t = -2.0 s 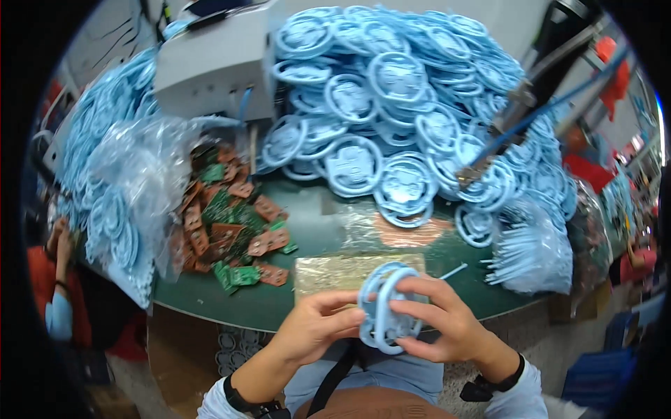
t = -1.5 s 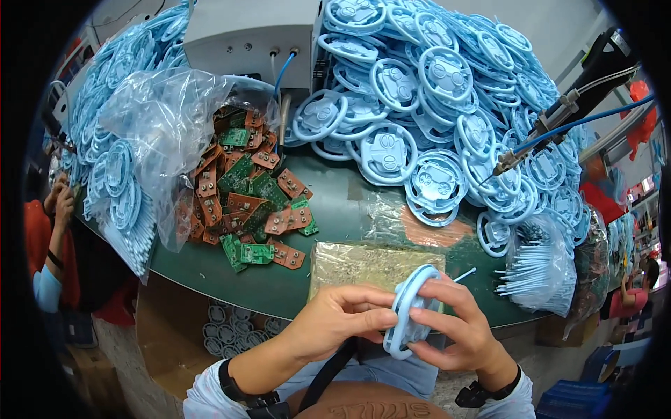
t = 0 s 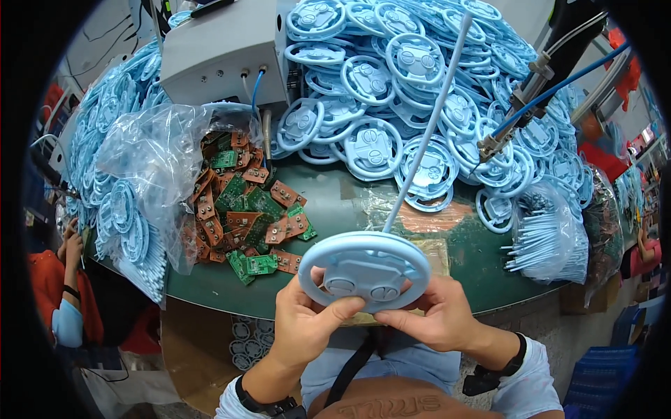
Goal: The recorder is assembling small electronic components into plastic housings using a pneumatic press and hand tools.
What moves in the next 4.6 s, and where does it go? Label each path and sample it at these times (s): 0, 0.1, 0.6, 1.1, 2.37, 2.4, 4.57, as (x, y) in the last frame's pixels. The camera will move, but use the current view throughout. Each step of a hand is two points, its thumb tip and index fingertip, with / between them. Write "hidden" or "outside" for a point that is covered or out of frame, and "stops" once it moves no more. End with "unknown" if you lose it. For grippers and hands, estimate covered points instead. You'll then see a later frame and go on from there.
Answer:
light blue toy steering wheel with antenna: (364, 272) (365, 279) (393, 262) (392, 271) (398, 287) stops
black pneumatic screwdriver with blue hose: (550, 58) (550, 58) (550, 58) (556, 67) (495, 279) (487, 279) (456, 331)
left hand: (361, 306)/(347, 266) (360, 306)/(347, 268) (341, 278)/(350, 241) (391, 291)/(395, 252) (382, 321)/(405, 254) (381, 321)/(405, 254) (392, 318)/(408, 255)
right hand: (384, 321)/(379, 283) (386, 319)/(378, 285) (417, 286)/(407, 263) (564, 79)/(541, 51) (654, 266)/(628, 74) (647, 275)/(623, 75) unknown

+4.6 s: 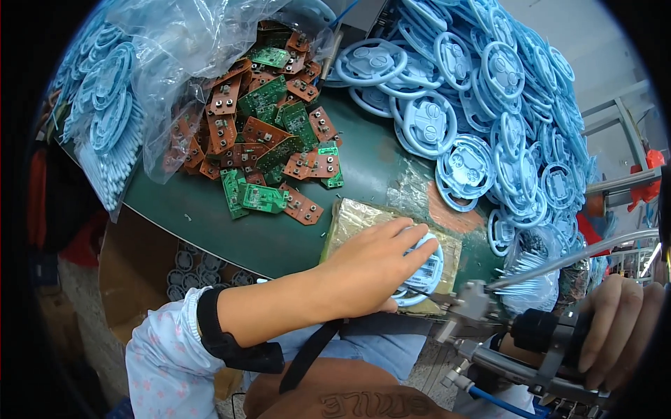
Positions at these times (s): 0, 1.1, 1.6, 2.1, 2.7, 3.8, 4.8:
light blue toy steering wheel with antenna: (411, 268) (407, 269) (407, 269) (411, 270) (407, 271) (377, 266) (396, 276)
black pneumatic screwdriver with blue hose: (556, 335) hidden (577, 320) (582, 320) (571, 327) (586, 299) (594, 254)
left hand: (388, 303)/(432, 243) (400, 306)/(416, 278) (381, 278)/(398, 258) (395, 317)/(448, 245) (380, 304)/(423, 234) (362, 306)/(422, 278) (382, 290)/(421, 267)

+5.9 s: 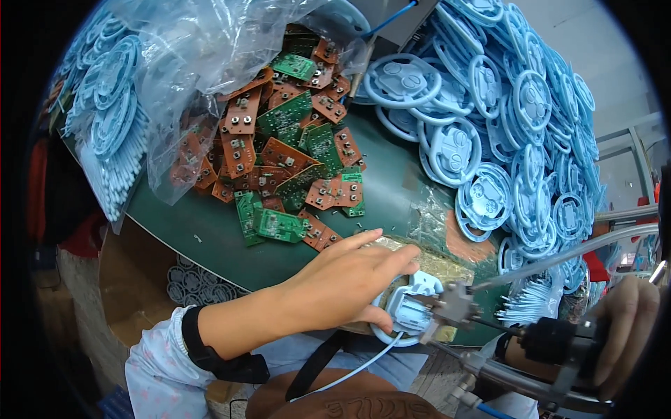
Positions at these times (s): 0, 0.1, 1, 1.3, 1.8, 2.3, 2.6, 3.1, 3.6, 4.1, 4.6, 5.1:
light blue toy steering wheel with antenna: (408, 308) (408, 307) (401, 295) (231, 367) hidden hidden hidden hidden hidden hidden hidden hidden
black pneumatic screwdriver with blue hose: (556, 337) (548, 339) (580, 318) (584, 316) (629, 241) (627, 195) (630, 196) (611, 202) stops
brown circuit board: (319, 231) (319, 231) (319, 231) (319, 231) (332, 226) (375, 282) (374, 284) (375, 295) (363, 290) (327, 280) (391, 301) (411, 330)
light blue steering wheel back housing: hidden hidden hidden hidden hidden hidden hidden hidden (478, 297) (400, 297) stops
left hand: (388, 331)/(417, 250) (389, 331)/(419, 250) (378, 370)/(360, 361) (201, 316)/(191, 299) (314, 242)/(336, 222) (378, 295)/(377, 279) (368, 302)/(367, 291) (369, 303)/(372, 294) (352, 298)/(361, 288) (317, 284)/(324, 275) (377, 310)/(388, 301) (396, 337)/(410, 327)

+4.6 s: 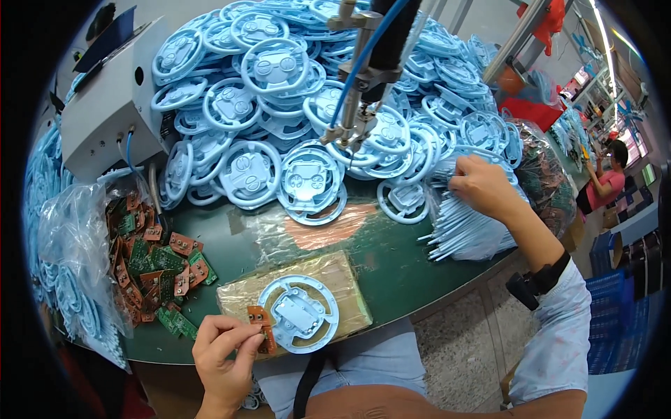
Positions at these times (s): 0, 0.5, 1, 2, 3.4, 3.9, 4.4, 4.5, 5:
black pneumatic screwdriver with blue hose: (380, 58) (380, 58) (380, 58) (380, 58) (380, 58) (412, 62) (264, 344) (242, 347) (239, 356)
brown circuit board: (261, 328) (307, 340) (302, 345) (297, 331) (309, 325) (313, 322) (317, 316) stops
light blue steering wheel back housing: (298, 313) (306, 314) (316, 324) (313, 324) (317, 327) (319, 325) (328, 321) stops
thin light blue antenna rod: hidden (384, 283) (370, 298) (376, 300) (377, 307) (367, 308) (354, 313) (350, 314) (350, 320)
left hand: (259, 339)/(254, 330) (301, 350)/(299, 339) (298, 358)/(300, 342) (294, 347)/(294, 339) (313, 352)/(324, 328) (313, 352)/(327, 328) (320, 352)/(326, 329) stops
right hand: (459, 189)/(460, 188) (383, 288)/(367, 282) (360, 302)/(360, 295) (359, 316)/(356, 306) (360, 322)/(357, 311) (434, 2)/outside outside outside/(68, 104) outside/(111, 37)

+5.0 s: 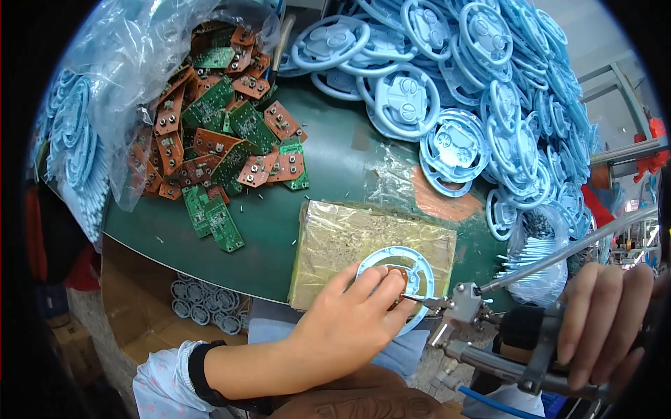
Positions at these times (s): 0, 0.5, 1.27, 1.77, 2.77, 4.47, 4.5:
black pneumatic screwdriver with blue hose: (545, 330) (584, 308) (550, 273) (554, 307) (551, 393) (641, 215) (640, 216)
brown circuit board: (397, 285) (394, 289) (394, 289) (398, 272) stops
light blue steering wheel back housing: (393, 290) (392, 290) (394, 290) (398, 271) (397, 271) (393, 282) (393, 282)
thin light blue antenna rod: (444, 305) (441, 310) (447, 306) (454, 278) (453, 276) stops
light blue steering wheel front cover: (455, 145) (455, 145) (455, 145) (455, 145) (455, 145) (492, 156) (492, 159)
left hand: (386, 322)/(408, 301) (378, 343)/(382, 301) (373, 340)/(384, 297) (383, 325)/(389, 279) (381, 323)/(387, 278) (477, 172)/(498, 160) (472, 175)/(494, 164)

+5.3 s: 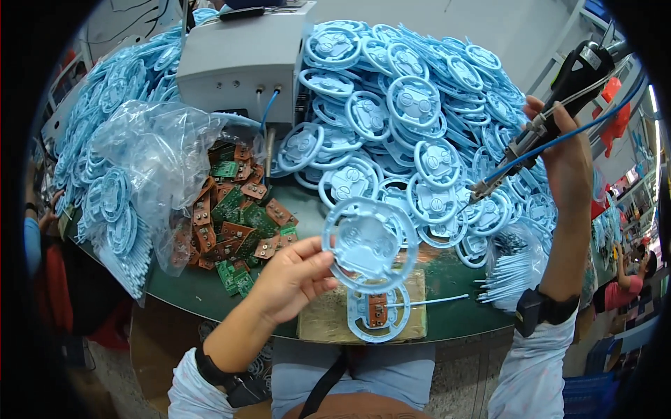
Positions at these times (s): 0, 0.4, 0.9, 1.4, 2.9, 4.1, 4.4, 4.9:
black pneumatic screwdriver with blue hose: (556, 110) (534, 107) (534, 107) (534, 107) (534, 107) (472, 295) (459, 307) (421, 306)
light blue steering wheel back housing: (379, 311) (379, 311) (382, 312) (388, 325) (375, 291) (369, 303) stops
thin light blue antenna rod: (428, 302) (439, 300) (452, 297) (444, 293) (458, 223) hidden hidden hidden
light blue steering wheel front cover: (369, 244) (416, 311) (389, 308) (393, 322) (381, 301) (364, 304) stops
left hand: (327, 254)/(339, 242) (377, 293)/(398, 278) (364, 307)/(369, 298) (376, 333)/(386, 314) (364, 324)/(357, 286) (357, 341)/(381, 284) stops
right hand: (557, 123)/(556, 99) (435, 355)/(412, 275) (391, 338)/(384, 305) (395, 355)/(386, 324) (405, 307)/(405, 268) (602, 277)/(598, 126) (560, 310)/(567, 307) (528, 329)/(565, 238)

